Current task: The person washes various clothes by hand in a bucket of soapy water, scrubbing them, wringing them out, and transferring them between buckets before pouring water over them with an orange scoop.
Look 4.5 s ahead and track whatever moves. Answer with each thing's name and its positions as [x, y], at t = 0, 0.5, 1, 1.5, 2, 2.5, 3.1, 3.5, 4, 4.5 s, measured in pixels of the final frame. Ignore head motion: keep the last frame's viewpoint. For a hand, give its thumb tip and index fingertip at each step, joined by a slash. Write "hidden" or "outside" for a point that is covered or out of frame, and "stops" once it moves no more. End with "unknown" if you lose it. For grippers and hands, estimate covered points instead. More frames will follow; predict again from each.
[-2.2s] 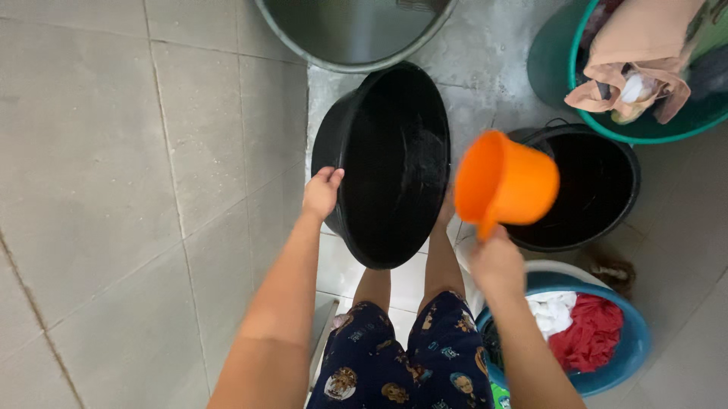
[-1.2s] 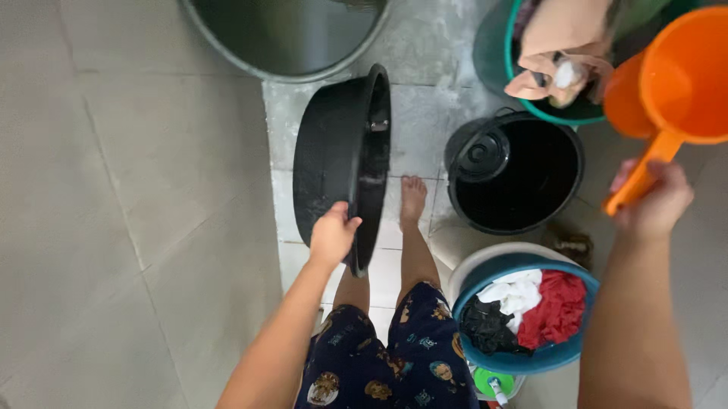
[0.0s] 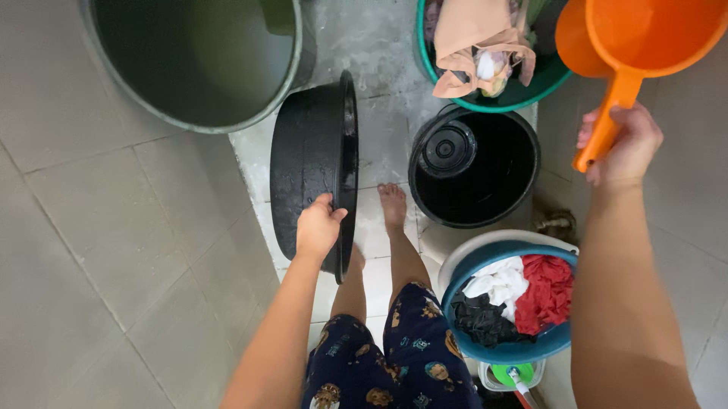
black plastic basin: [316, 176] [334, 162] [302, 156] [288, 150] [314, 157] [298, 171] [282, 166] [271, 173] [367, 201] [367, 201]
orange water scoop: [639, 34] [639, 43] [363, 145] [402, 147] [544, 78] [571, 22] [517, 112] [517, 73] [517, 16] [631, 20]
left hand: [343, 211]/[329, 196] [296, 215]/[288, 204] [272, 213]/[267, 199] [311, 210]/[303, 199] [318, 214]/[308, 202] [241, 229]/[233, 225] [234, 222]/[220, 224] [232, 221]/[208, 224] [280, 221]/[257, 209] [407, 226]/[398, 209]
right hand: [622, 114]/[609, 99] [633, 129]/[626, 119] [391, 233]/[393, 210] [419, 230]/[423, 210] [548, 149]/[531, 148] [574, 85]/[557, 83] [357, 163]/[361, 162] [350, 177]/[354, 175] [513, 86]/[510, 87] [624, 106]/[611, 107]

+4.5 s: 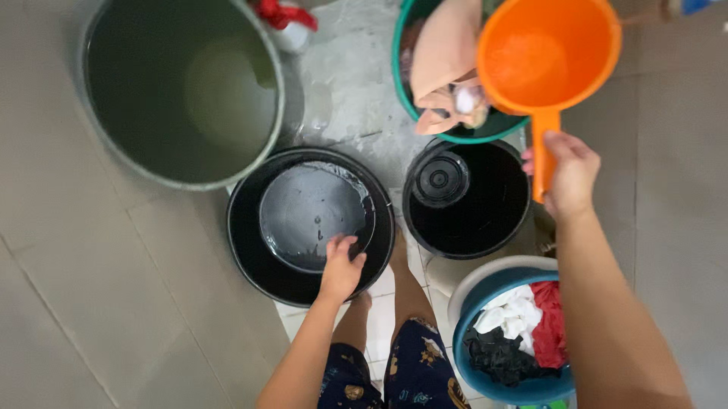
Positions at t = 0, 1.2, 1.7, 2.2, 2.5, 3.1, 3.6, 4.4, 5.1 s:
orange water scoop: [547, 55] [540, 154] [677, 253] [588, 159] [541, 121] [547, 59] [526, 61] [566, 125] [547, 161]
left hand: [361, 255]/[352, 237] [498, 168]/[493, 143] [568, 256]/[585, 216] [519, 199]/[529, 155] [495, 151]/[470, 125] [473, 204]/[465, 189] [467, 200]/[462, 187] [472, 161]/[472, 158] [511, 206]/[518, 203]
right hand: [551, 134]/[542, 135] [578, 201]/[556, 186] [564, 177]/[556, 159] [512, 193]/[516, 176] [525, 194]/[524, 179] [538, 98]/[536, 100] [513, 102]/[528, 96] [578, 193]/[591, 183] [547, 232]/[559, 217]

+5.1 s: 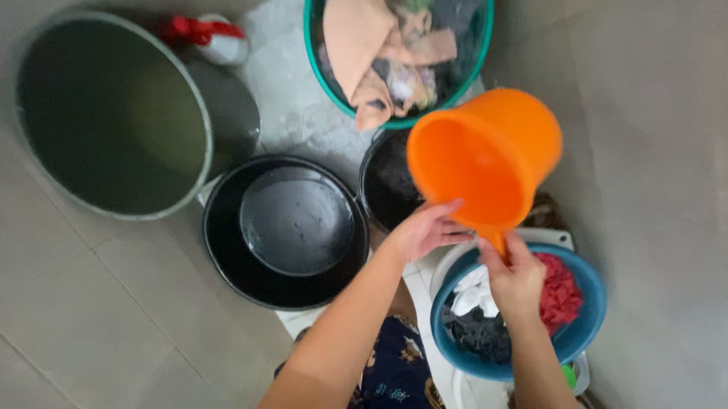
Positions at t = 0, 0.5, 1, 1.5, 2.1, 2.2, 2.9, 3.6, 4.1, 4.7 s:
orange water scoop: [481, 162] [387, 201] [370, 189] [378, 179] [388, 171] [388, 168] [390, 170] [403, 180] [397, 267] [495, 373]
black bucket: [398, 182] [398, 182] [398, 182] [398, 182] [434, 247] [433, 252] [425, 244] [468, 183] [482, 204] [482, 204]
left hand: [453, 211]/[464, 205] [373, 238]/[386, 227] [354, 229]/[361, 217] [354, 223]/[362, 213] [360, 218]/[369, 209] [360, 217]/[370, 207] [361, 217]/[369, 208] [363, 224]/[373, 215] [352, 290]/[359, 271] [424, 359]/[431, 337]
right hand: [481, 245]/[493, 226] [606, 9]/outside unknown

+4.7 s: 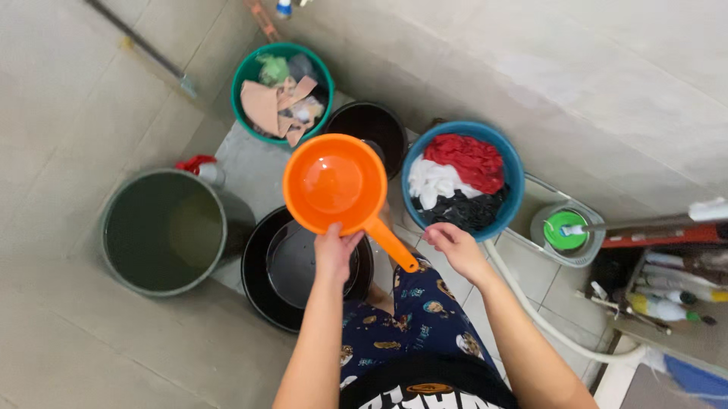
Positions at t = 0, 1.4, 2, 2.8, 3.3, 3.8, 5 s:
orange water scoop: [334, 185] outside outside outside hidden hidden hidden
left hand: [338, 223]/[341, 214] [613, 275]/[622, 245] [614, 274]/[620, 246] [575, 256]/[573, 229] [396, 255]/[381, 236] [307, 271]/[290, 263] [308, 246]/[294, 240]
right hand: [433, 233]/[426, 232] outside outside [706, 246]/outside [434, 233]/[422, 204] [330, 225]/[313, 208] [318, 191]/[308, 182]

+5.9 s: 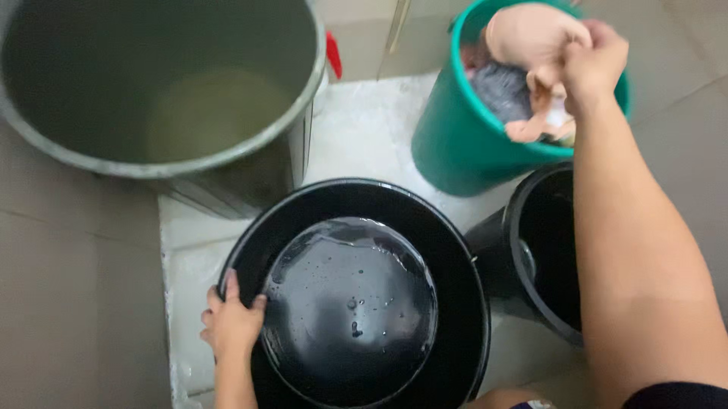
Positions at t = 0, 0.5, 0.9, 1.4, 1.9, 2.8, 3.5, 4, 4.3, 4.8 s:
black plastic basin: [353, 304] [366, 306] [371, 318] [372, 337] stops
peach bra: [535, 51] [493, 127] [453, 199] [393, 308] stops
heather gray garment: [500, 91] [500, 91] [500, 91] [500, 91] [449, 115] [356, 266] [352, 283] [352, 283] [352, 283] hidden
white floral garment: [560, 116] [560, 116] [560, 116] [560, 116] [560, 116] [560, 116] [510, 135] [461, 183] [428, 216] [364, 280]
left hand: [261, 299]/[224, 271] [254, 284]/[238, 264] [270, 283]/[245, 263] [330, 301]/[324, 268] [333, 319]/[326, 284] [341, 307]/[332, 278] [344, 297]/[341, 273] [341, 302]/[333, 276] [339, 300]/[328, 274] [338, 297]/[333, 267]

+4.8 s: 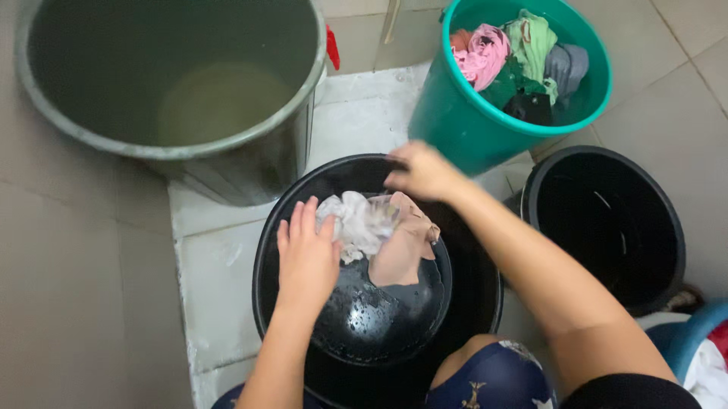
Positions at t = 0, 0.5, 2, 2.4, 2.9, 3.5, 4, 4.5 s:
pink garment: [482, 55] [457, 40] [340, 250] stops
dark green garment with black cloth: [512, 93] [512, 93] [478, 104] [477, 101] [454, 120] [412, 153] [366, 205] [366, 205]
left hand: [337, 246]/[330, 217] [334, 248]/[328, 221] [334, 257]/[324, 235] [329, 257]/[319, 236] [328, 256]/[315, 232] [336, 255]/[327, 230] [339, 252]/[332, 227] [350, 246]/[346, 225]
right hand: [390, 184]/[389, 157] [438, 84]/[435, 64] [475, 125]/[488, 92] [500, 85]/[507, 74] unknown

